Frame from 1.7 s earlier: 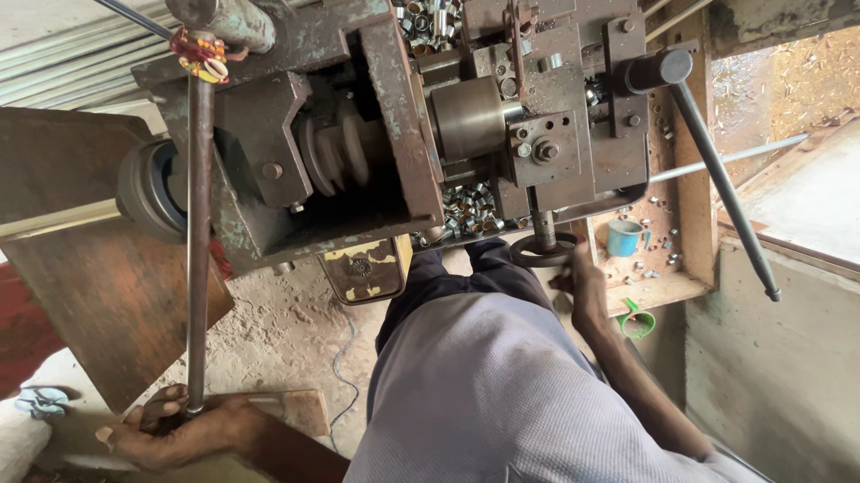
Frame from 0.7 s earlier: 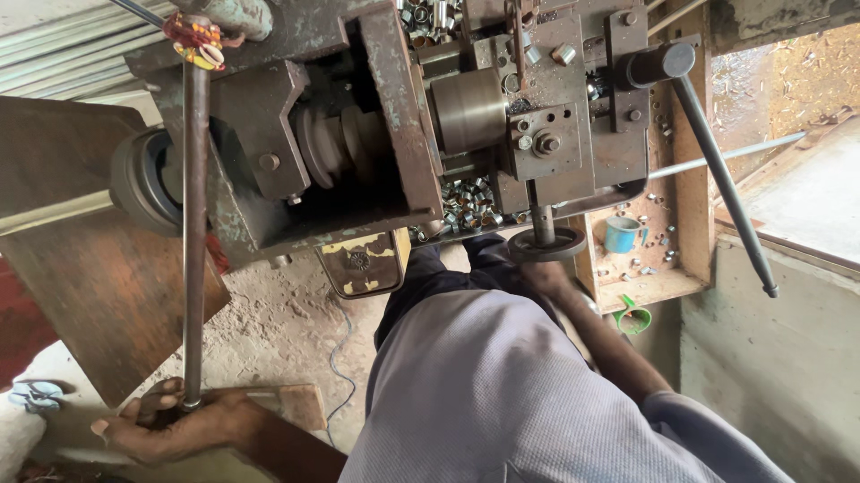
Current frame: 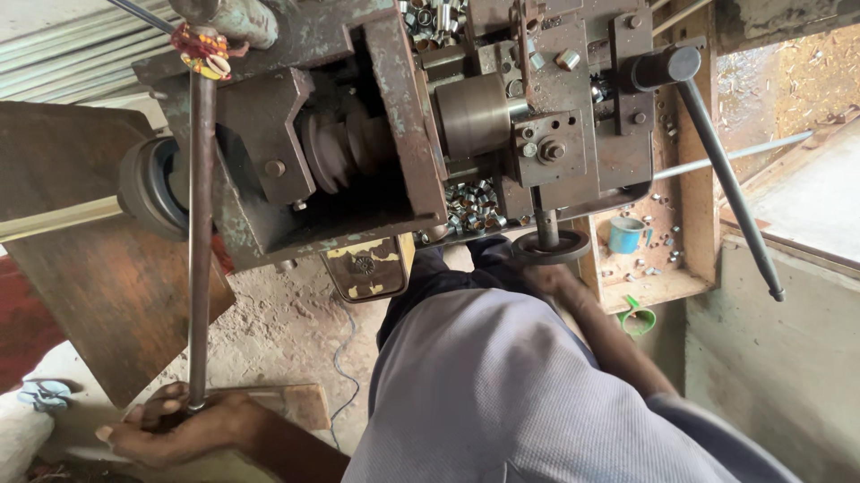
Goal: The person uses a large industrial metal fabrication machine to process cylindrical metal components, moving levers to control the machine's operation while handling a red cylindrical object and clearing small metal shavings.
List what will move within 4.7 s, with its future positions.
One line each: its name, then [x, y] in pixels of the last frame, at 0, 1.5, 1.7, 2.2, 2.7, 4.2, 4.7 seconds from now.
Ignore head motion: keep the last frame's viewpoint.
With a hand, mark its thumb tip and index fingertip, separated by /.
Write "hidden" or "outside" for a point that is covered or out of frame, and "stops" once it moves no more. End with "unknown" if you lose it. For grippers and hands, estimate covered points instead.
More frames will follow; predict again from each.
left hand: [106, 436]/[143, 414] [110, 437]/[152, 412] [112, 434]/[154, 409] [157, 437]/[128, 423] [103, 434]/[147, 409] [114, 434]/[149, 414] [136, 437]/[157, 410]
right hand: [519, 261]/[513, 261] [607, 235]/[571, 260] [517, 260]/[522, 256] [525, 255]/[522, 255] [569, 266]/[560, 262] [547, 247]/[540, 250] [545, 244]/[537, 246]

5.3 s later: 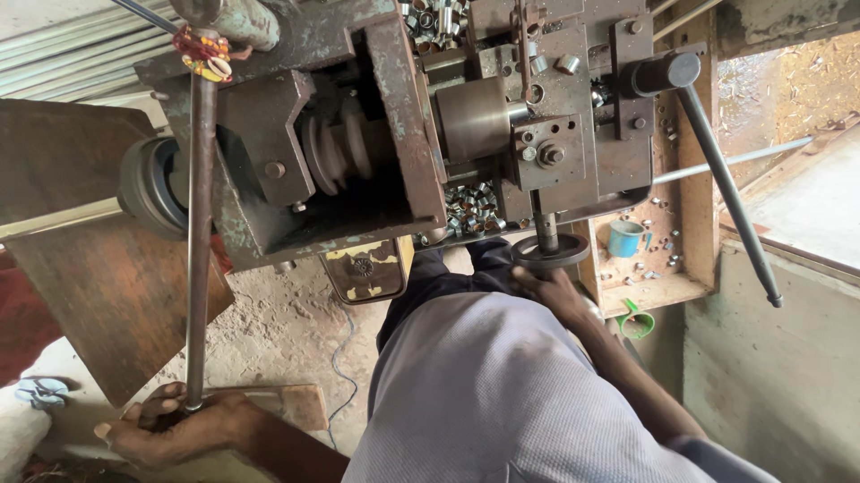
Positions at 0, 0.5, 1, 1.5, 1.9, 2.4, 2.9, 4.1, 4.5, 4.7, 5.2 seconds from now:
left hand: [107, 437]/[146, 409] [104, 436]/[147, 413] [117, 437]/[150, 409] [119, 440]/[152, 417] [111, 438]/[151, 411] [105, 439]/[150, 413] [110, 440]/[147, 409] [168, 430]/[143, 420] [112, 440]/[151, 417] stops
right hand: [521, 274]/[519, 276] [612, 233]/[573, 243] [534, 256]/[527, 268] [527, 265]/[529, 275] [530, 278]/[528, 284] [568, 255]/[555, 275] [614, 235]/[573, 254] [547, 247]/[540, 247] [559, 261]/[553, 251] [529, 271]/[525, 271] [614, 235]/[574, 246]

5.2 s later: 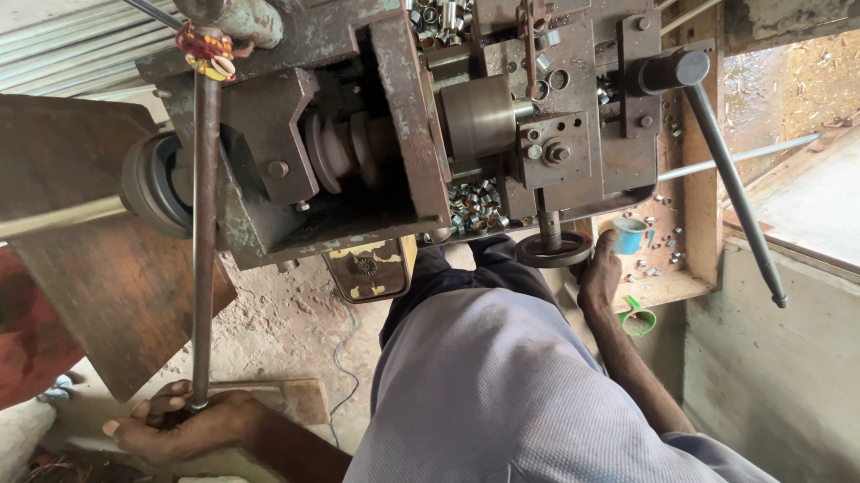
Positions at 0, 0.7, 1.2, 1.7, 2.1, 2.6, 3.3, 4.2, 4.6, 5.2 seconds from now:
left hand: [111, 432]/[154, 411] [119, 433]/[154, 410] [176, 417]/[147, 423] [116, 438]/[144, 409] [111, 436]/[154, 412] [115, 440]/[149, 411] [117, 434]/[163, 414] [106, 437]/[151, 414] [114, 435]/[148, 411] [109, 441]/[151, 416]
right hand: [616, 234]/[575, 245] [515, 255]/[514, 257] [548, 249]/[539, 246] [574, 253]/[571, 240] [602, 238]/[571, 244] [614, 230]/[575, 252] [568, 273]/[553, 280] [524, 265]/[527, 264] [609, 238]/[573, 244] [609, 234]/[575, 245]

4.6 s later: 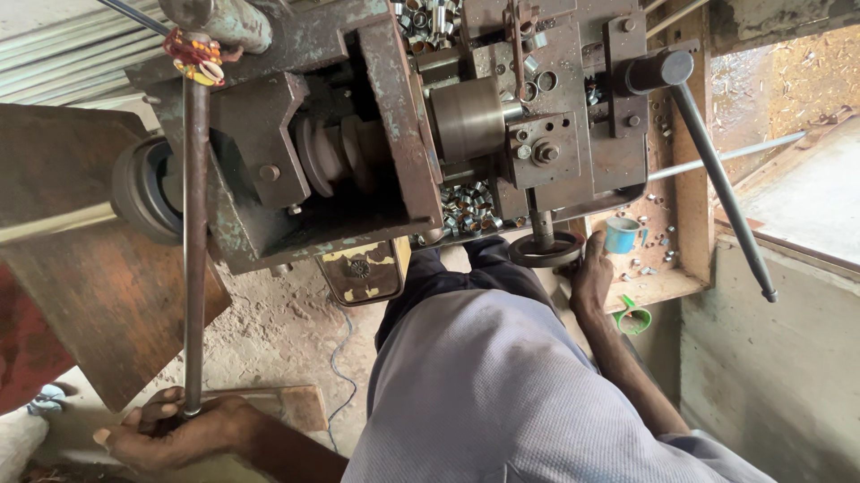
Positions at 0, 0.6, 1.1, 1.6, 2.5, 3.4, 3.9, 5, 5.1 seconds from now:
left hand: [110, 440]/[144, 415] [105, 447]/[147, 420] [110, 444]/[146, 419] [122, 443]/[136, 416] [111, 439]/[152, 419] [109, 441]/[152, 422] [118, 441]/[149, 419] [92, 449]/[145, 434] [98, 448]/[146, 429]
right hand: [603, 236]/[568, 243] [603, 232]/[570, 244] [577, 262]/[569, 260] [525, 259]/[517, 251] [603, 236]/[569, 248] [525, 260]/[524, 268] [519, 269]/[514, 260] [532, 272]/[527, 290] [584, 246]/[558, 273]

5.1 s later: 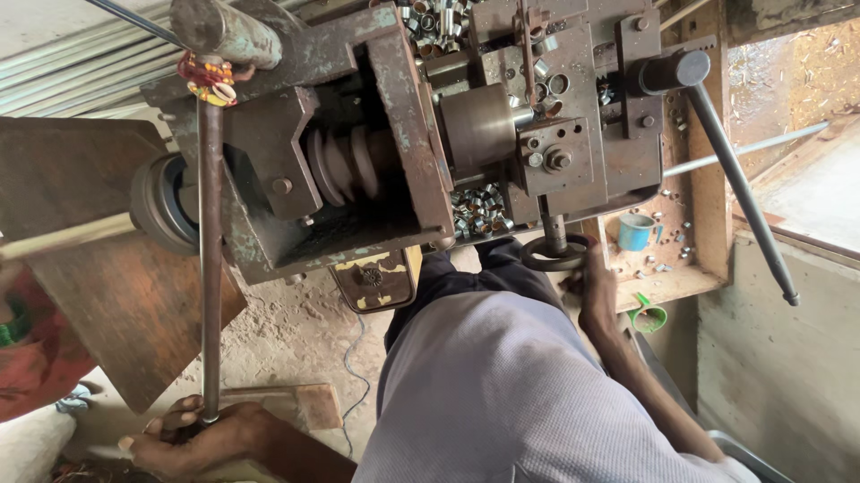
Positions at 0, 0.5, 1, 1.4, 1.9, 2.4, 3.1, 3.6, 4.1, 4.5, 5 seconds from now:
left hand: [124, 447]/[169, 428] [132, 448]/[166, 421] [136, 445]/[172, 422] [128, 443]/[168, 426] [127, 444]/[162, 424] [122, 445]/[161, 423] [126, 447]/[168, 426] [128, 446]/[164, 426] [187, 418]/[160, 432] [129, 447]/[159, 428] [127, 452]/[161, 428]
right hand: [600, 244]/[573, 271] [622, 230]/[583, 249] [530, 267]/[536, 267] [561, 273]/[550, 275] [529, 275]/[521, 273] [559, 264]/[550, 281] [623, 229]/[583, 250] [550, 254]/[548, 256] [560, 251]/[552, 246] [569, 261]/[568, 242] [611, 240]/[578, 246]

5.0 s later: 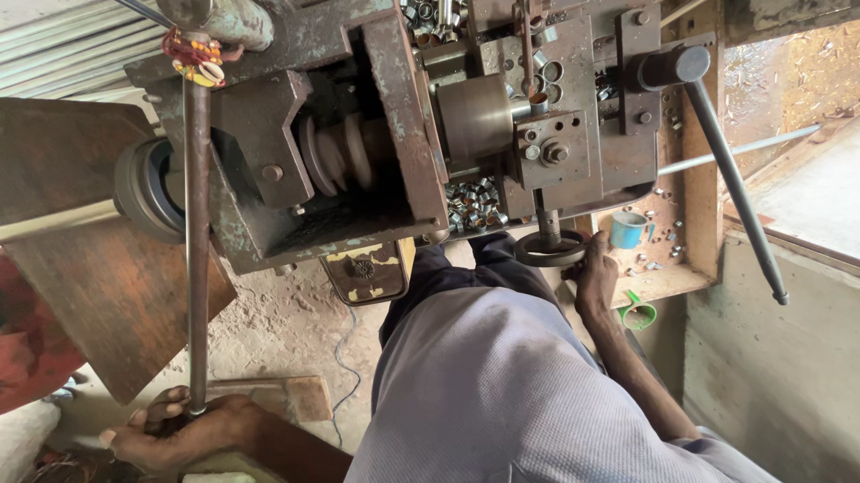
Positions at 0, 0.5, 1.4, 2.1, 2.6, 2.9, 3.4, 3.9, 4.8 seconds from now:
left hand: [108, 444]/[144, 420] [114, 439]/[147, 417] [187, 406]/[146, 428] [115, 434]/[147, 412] [107, 439]/[146, 417] [109, 434]/[148, 416] [119, 432]/[151, 411] [144, 436]/[132, 407] [109, 436]/[152, 413]
right hand: [604, 236]/[571, 242] [617, 227]/[576, 246] [531, 255]/[524, 250] [521, 268]/[522, 261] [613, 230]/[576, 240] [616, 227]/[582, 250] [516, 252]/[520, 250] [533, 256]/[531, 255] [582, 240]/[563, 266]

